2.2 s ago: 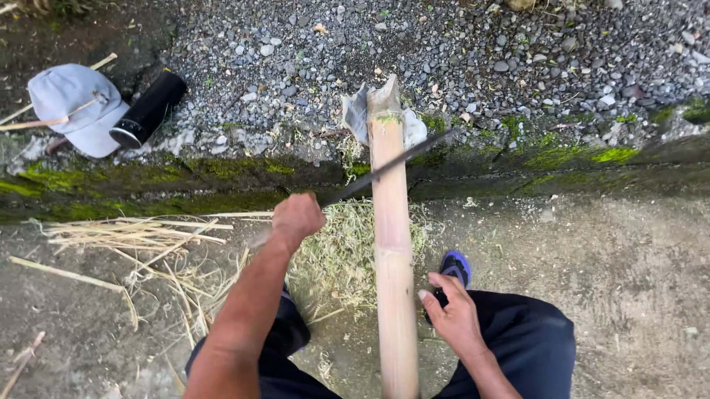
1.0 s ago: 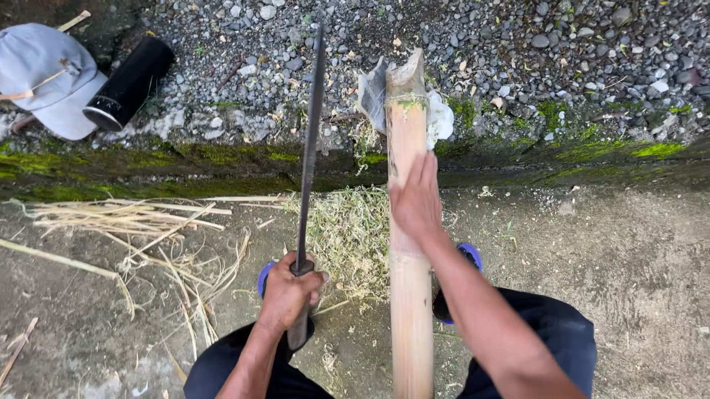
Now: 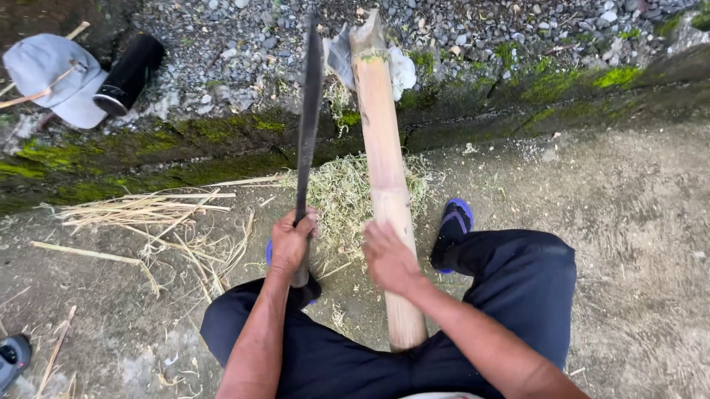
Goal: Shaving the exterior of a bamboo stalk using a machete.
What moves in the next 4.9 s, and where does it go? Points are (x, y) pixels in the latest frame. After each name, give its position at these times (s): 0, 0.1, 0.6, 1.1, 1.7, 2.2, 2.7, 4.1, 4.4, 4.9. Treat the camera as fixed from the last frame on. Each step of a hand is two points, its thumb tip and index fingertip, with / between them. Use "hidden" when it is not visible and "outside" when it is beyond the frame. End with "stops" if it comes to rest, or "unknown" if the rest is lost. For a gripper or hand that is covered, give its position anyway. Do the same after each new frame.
machete with wooden handle: (305, 161) (316, 167) (366, 192) (362, 196) (371, 211) (369, 194) (371, 218) (370, 195) (375, 212) (376, 219)
left hand: (314, 219)/(317, 214) (316, 215)/(320, 224) (355, 209)/(348, 219) (354, 201)/(342, 214) (361, 214)/(345, 219) (359, 207)/(344, 220) (362, 224)/(343, 234) (354, 211)/(350, 220) (360, 232)/(354, 224) (356, 230)/(364, 225)
right hand: (376, 256)/(373, 248) (375, 222)/(373, 190) (412, 166)/(402, 126) (419, 181)/(414, 167) (432, 198)/(438, 190) (429, 184)/(437, 174) (431, 200)/(438, 186) (400, 179)/(409, 166) (417, 196)/(416, 195) (401, 218)/(396, 203)

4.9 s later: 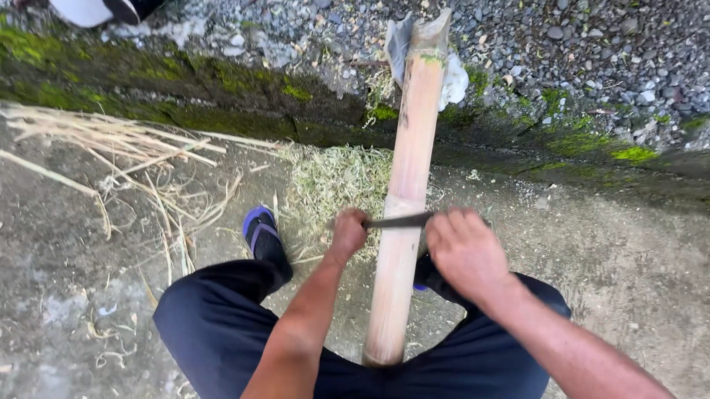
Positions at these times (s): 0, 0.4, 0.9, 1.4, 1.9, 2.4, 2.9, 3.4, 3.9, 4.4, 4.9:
machete with wooden handle: (395, 223) (401, 202) (398, 216) (399, 223) (395, 210) (388, 259) (393, 233) (397, 217) (359, 158) (338, 179) (287, 185)
left hand: (361, 224)/(370, 222) (371, 208)/(377, 206) (353, 219)/(356, 222) (357, 232)/(357, 233) (348, 219)/(344, 208) (359, 261)/(348, 259) (380, 223)/(369, 232) (383, 211)/(370, 216) (353, 238)/(355, 240) (342, 255)/(346, 255) (308, 240)/(313, 249)
right hand: (441, 236)/(440, 219) (450, 219)/(451, 211) (469, 213)/(461, 193) (463, 227)/(460, 206) (480, 206)/(468, 194) (459, 258)/(462, 238) (452, 237)/(452, 222) (463, 225)/(458, 209) (431, 210)/(432, 199) (456, 228)/(448, 234) (388, 236)/(406, 201)

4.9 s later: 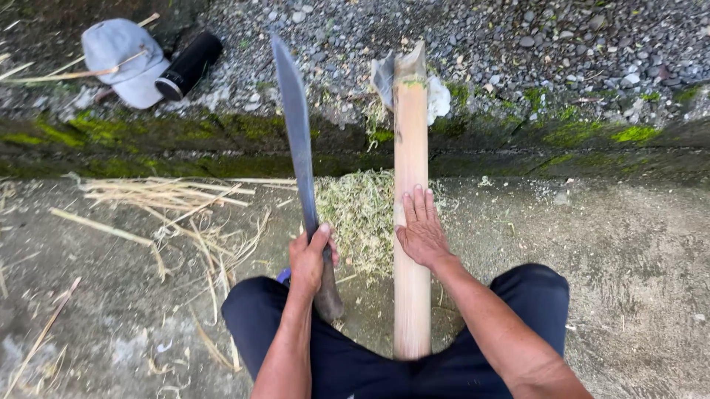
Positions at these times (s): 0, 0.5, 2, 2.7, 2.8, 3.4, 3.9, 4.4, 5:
machete with wooden handle: (305, 183) (328, 164) (339, 231) (386, 206) (397, 201) (402, 214) (396, 210) (396, 199) (396, 200)
left hand: (327, 225)/(332, 234) (336, 210)/(345, 221) (350, 269)/(368, 281) (372, 224)/(366, 241) (379, 216)/(367, 231) (354, 219)/(346, 218) (347, 210)/(340, 217) (343, 202)/(339, 208) (343, 201)/(341, 207)
right hand: (399, 221)/(410, 189) (400, 121)/(397, 98) (396, 214)/(396, 217) (438, 198)/(437, 163) (445, 184)/(444, 146) (457, 213)/(465, 197) (437, 211)/(451, 197) (438, 202)/(452, 186) (440, 200)/(454, 183)

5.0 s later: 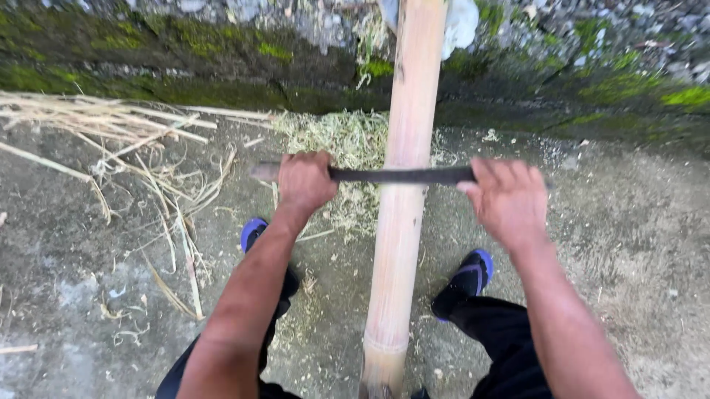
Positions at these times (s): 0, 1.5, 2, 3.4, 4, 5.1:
machete with wooden handle: (397, 176) (387, 178) (378, 180) (386, 212) (391, 176) (393, 179)
left hand: (328, 169)/(324, 177) (334, 177)/(321, 181) (324, 178)/(310, 186) (335, 214)/(331, 211) (339, 184)/(334, 184) (344, 183)/(335, 183)
right hand: (458, 185)/(477, 161) (477, 161)/(483, 182) (479, 157)/(485, 184) (462, 179)/(488, 212) (461, 135)/(488, 169) (460, 140)/(494, 173)

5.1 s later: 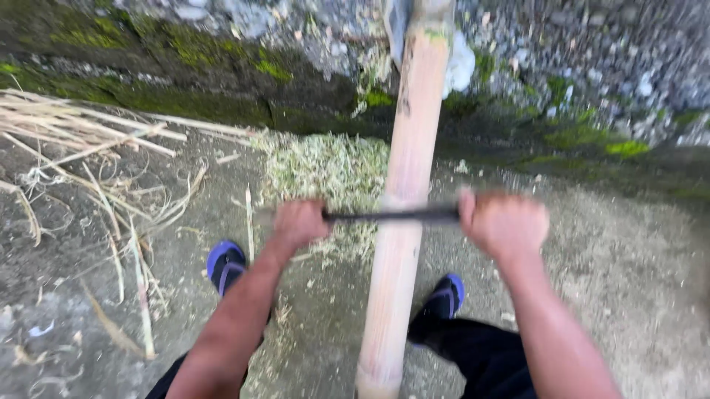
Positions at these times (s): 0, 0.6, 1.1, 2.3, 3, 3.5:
machete with wooden handle: (388, 215) (378, 246) (377, 230) (388, 189) (376, 234) (373, 223)
left hand: (334, 214)/(324, 212) (320, 240)/(304, 243) (355, 221)/(338, 233) (344, 211)/(333, 202) (381, 239)/(346, 248) (358, 237)/(327, 241)
right hand: (460, 184)/(488, 218) (470, 228)/(472, 236) (458, 212)/(450, 221) (467, 197)/(471, 193) (441, 215)/(445, 211) (437, 217)/(445, 216)

